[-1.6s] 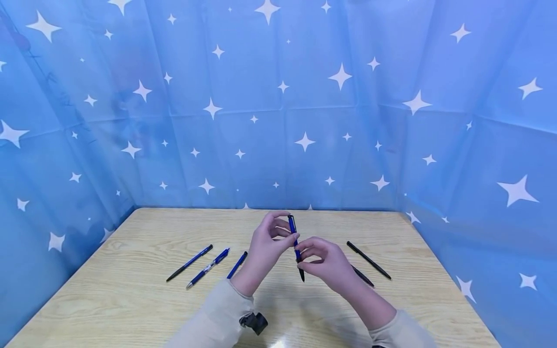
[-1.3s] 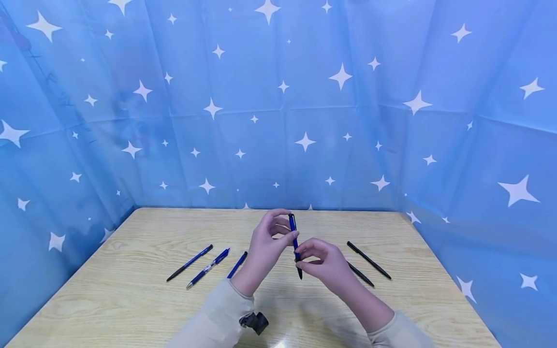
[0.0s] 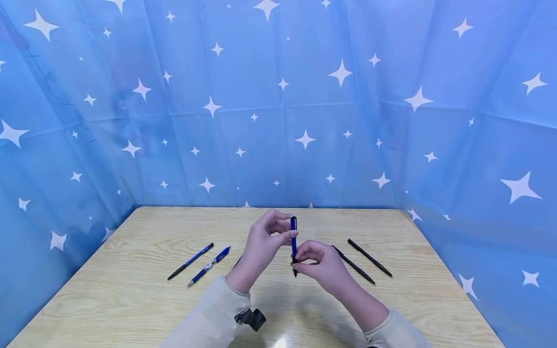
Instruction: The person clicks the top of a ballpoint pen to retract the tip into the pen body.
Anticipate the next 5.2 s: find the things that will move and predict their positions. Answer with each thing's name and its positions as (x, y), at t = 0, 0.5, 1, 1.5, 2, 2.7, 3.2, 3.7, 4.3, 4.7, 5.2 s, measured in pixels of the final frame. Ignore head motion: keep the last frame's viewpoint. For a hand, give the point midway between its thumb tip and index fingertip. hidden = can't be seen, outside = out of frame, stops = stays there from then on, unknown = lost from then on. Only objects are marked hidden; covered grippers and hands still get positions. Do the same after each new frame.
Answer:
blue pen with black grip: (294, 246) (294, 243) (305, 241) (320, 257) (329, 267) (327, 268) stops
left hand: (302, 225) (300, 221) (287, 229) (277, 256) (271, 273) (272, 276) (282, 274) (294, 280) (296, 283) (299, 282) (305, 273)
right hand: (301, 262) (301, 260) (311, 257) (327, 266) (338, 277) (337, 282) (349, 263) (350, 268) (349, 274) (350, 274) (350, 267)

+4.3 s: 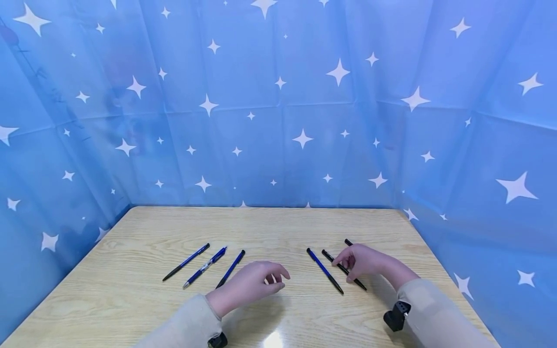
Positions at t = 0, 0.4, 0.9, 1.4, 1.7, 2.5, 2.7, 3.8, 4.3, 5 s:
black ballpoint pen: (344, 270) (344, 269) (341, 265) (327, 259) (318, 255) (302, 247) (297, 242) (294, 236) stops
left hand: (294, 284) (296, 283) (302, 274) (304, 249) (302, 236) (306, 228) (304, 221) stops
right hand: (346, 274) (347, 274) (348, 267) (333, 259) (324, 259) (311, 256) (307, 257) (302, 252) stops

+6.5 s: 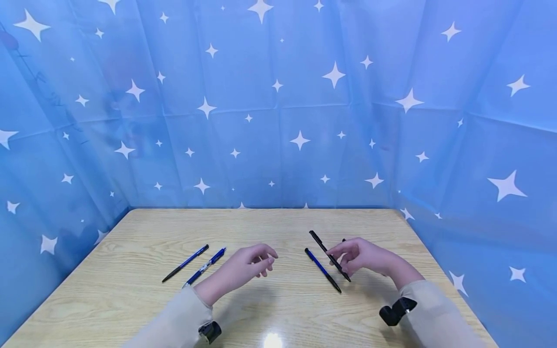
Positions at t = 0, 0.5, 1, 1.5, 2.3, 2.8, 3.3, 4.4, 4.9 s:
black ballpoint pen: (331, 256) (338, 258) (338, 262) (336, 266) stops
black ballpoint pen: (364, 257) (364, 257) (364, 257) (364, 257) (363, 258) (364, 258) (362, 259) (341, 250) (317, 247)
left hand: (283, 260) (279, 273) (277, 270) (278, 270) (282, 272) (285, 272) (284, 271) (299, 247) (301, 233)
right hand: (342, 262) (350, 263) (348, 268) (353, 263) (368, 257) (368, 265) (366, 263) (348, 253) (325, 252)

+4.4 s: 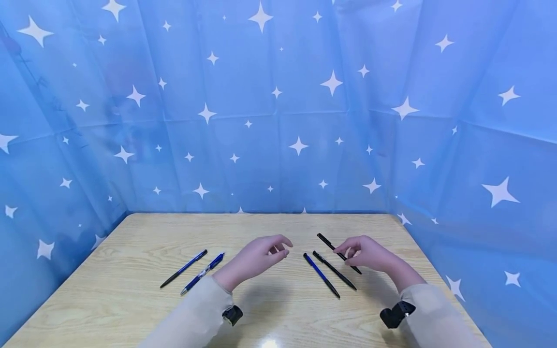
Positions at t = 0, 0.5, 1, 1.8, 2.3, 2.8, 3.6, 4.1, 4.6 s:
black ballpoint pen: (339, 253) (317, 250) (303, 249) (293, 245) (289, 241) (287, 241) (288, 243) (288, 242) (293, 246)
left hand: (298, 251) (300, 236) (298, 228) (299, 223) (298, 218) (296, 217) (296, 222) (296, 218) (289, 222)
right hand: (346, 257) (324, 256) (310, 256) (299, 258) (295, 258) (294, 258) (295, 259) (294, 259) (301, 261)

